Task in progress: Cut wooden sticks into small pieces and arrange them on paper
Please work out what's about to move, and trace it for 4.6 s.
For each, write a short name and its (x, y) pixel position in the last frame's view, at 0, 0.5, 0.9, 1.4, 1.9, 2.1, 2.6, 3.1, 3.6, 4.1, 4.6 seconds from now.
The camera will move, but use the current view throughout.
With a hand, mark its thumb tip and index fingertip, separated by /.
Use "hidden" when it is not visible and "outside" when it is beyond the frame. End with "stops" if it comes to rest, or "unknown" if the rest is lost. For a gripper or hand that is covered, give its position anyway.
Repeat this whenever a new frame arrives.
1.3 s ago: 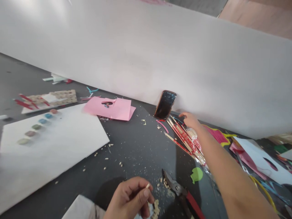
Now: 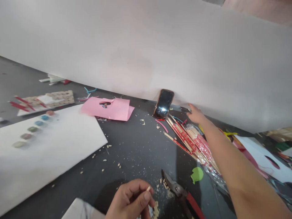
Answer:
red-handled pruning shears: (182, 195) (182, 195) (182, 195) (182, 195) (182, 195) (182, 195) (182, 195) (182, 195) (187, 201) (231, 199) outside
thin wooden stick: (148, 190) (147, 191) (146, 194) (148, 191) (148, 190) (146, 189) (149, 196) (136, 187) (139, 192) (147, 205) (148, 207)
short wooden stick piece: hidden hidden hidden hidden hidden hidden (168, 148) (163, 158) stops
left hand: (153, 189)/(152, 196) (152, 190)/(152, 195) (153, 194)/(151, 201) (152, 190)/(152, 196) (152, 190)/(152, 196) (151, 190)/(151, 195) (151, 201)/(156, 201) (139, 195)/(146, 186) (143, 204)/(147, 191) (151, 218)/(153, 203) (152, 218)/(154, 209)
right hand: (186, 111)/(187, 107) (176, 119)/(177, 116) (178, 120)/(179, 117) (167, 116)/(167, 113) unknown

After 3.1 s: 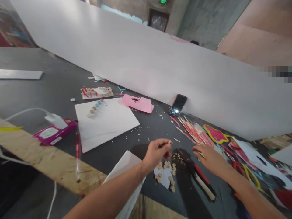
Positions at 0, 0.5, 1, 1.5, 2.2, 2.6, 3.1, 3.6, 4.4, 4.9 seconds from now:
red-handled pruning shears: (195, 172) (194, 171) (223, 163) (237, 172) (187, 172) (186, 173) (187, 172) (186, 174) (185, 173) (185, 177)
thin wooden stick: (169, 143) (170, 146) (175, 153) (176, 153) (175, 152) (176, 154) (175, 157) (177, 162) (177, 163) (179, 166)
left hand: (173, 144)/(173, 145) (174, 148)/(173, 148) (178, 156)/(177, 154) (179, 156)/(178, 156) (178, 154)/(178, 155) (179, 155)/(178, 159) (176, 160)/(176, 167) (178, 163)/(176, 173) (179, 164)/(178, 170) (183, 167)/(179, 175)
right hand: (194, 151)/(191, 151) (195, 177)/(194, 175) (233, 181)/(223, 166) (240, 192)/(223, 174) (199, 190)/(190, 174) (199, 189)/(189, 174) (199, 187)/(191, 175) (191, 183)/(191, 166) (196, 187)/(190, 165) (195, 189)/(188, 169)

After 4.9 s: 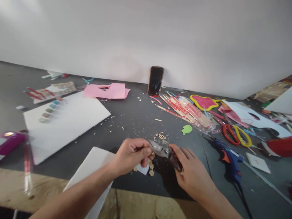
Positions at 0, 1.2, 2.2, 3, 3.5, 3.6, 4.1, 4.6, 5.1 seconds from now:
right hand: (179, 165)/(170, 146) (180, 164)/(170, 145) (179, 161)/(172, 140) (181, 163)/(172, 144) (178, 161)/(171, 140) (178, 161)/(171, 140) (181, 164)/(171, 145) (179, 162)/(171, 139) (179, 162)/(171, 142)

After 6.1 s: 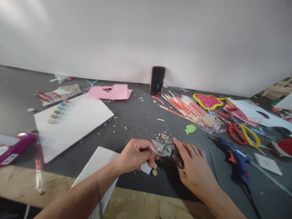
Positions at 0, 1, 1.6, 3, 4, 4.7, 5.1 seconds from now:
red-handled pruning shears: (173, 153) (179, 144) (181, 146) hidden (199, 173) (202, 180) (202, 180)
thin wooden stick: (156, 150) (154, 143) (152, 139) (134, 125) (145, 127) (146, 107) (132, 106)
left hand: (158, 152)/(157, 157) (156, 141)/(155, 147) (154, 139)/(154, 141) (131, 122)/(141, 127) (144, 129)/(148, 127) (147, 112)/(150, 109) (136, 106)/(137, 108)
right hand: (182, 161)/(173, 140) (178, 150)/(181, 136) (178, 149)/(183, 146) unknown

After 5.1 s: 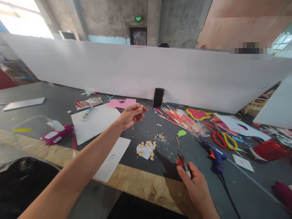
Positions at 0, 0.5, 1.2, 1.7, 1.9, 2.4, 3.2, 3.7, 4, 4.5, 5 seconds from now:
red-handled pruning shears: (182, 161) (182, 160) (182, 161) (186, 171) (182, 175) (180, 178) (181, 177) stops
thin wooden stick: (141, 108) (119, 91) (133, 138) (158, 155) (160, 155) (161, 161) (164, 164) (167, 166) stops
left hand: (143, 108)/(143, 109) (120, 91)/(121, 91) (134, 140)/(136, 141) (160, 155)/(160, 158) (162, 156)/(163, 159) (164, 162)/(165, 170) (165, 164)/(167, 173) (168, 166)/(170, 175) (166, 170)/(170, 178) (169, 167)/(171, 175) (169, 168)/(171, 175)
right hand: (178, 166)/(177, 164) (178, 166)/(177, 164) (177, 167)/(178, 164) (187, 186)/(185, 173) (186, 191)/(183, 178) (186, 191)/(182, 182) (183, 184)/(185, 174) (191, 186)/(187, 166) (189, 187)/(187, 168) (190, 186)/(187, 167) (189, 187)/(186, 171)

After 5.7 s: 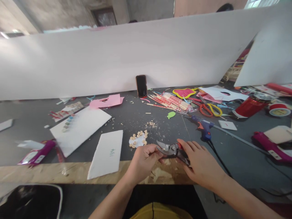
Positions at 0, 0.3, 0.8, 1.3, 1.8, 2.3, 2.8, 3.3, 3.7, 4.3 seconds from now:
left hand: (162, 151)/(166, 158) (161, 151)/(166, 156) (161, 151)/(164, 158) (161, 150)/(165, 154) (162, 149)/(166, 153) (160, 149)/(163, 154) (161, 149)/(164, 155) (160, 149)/(164, 151) (161, 149)/(165, 156) (161, 149)/(165, 154)

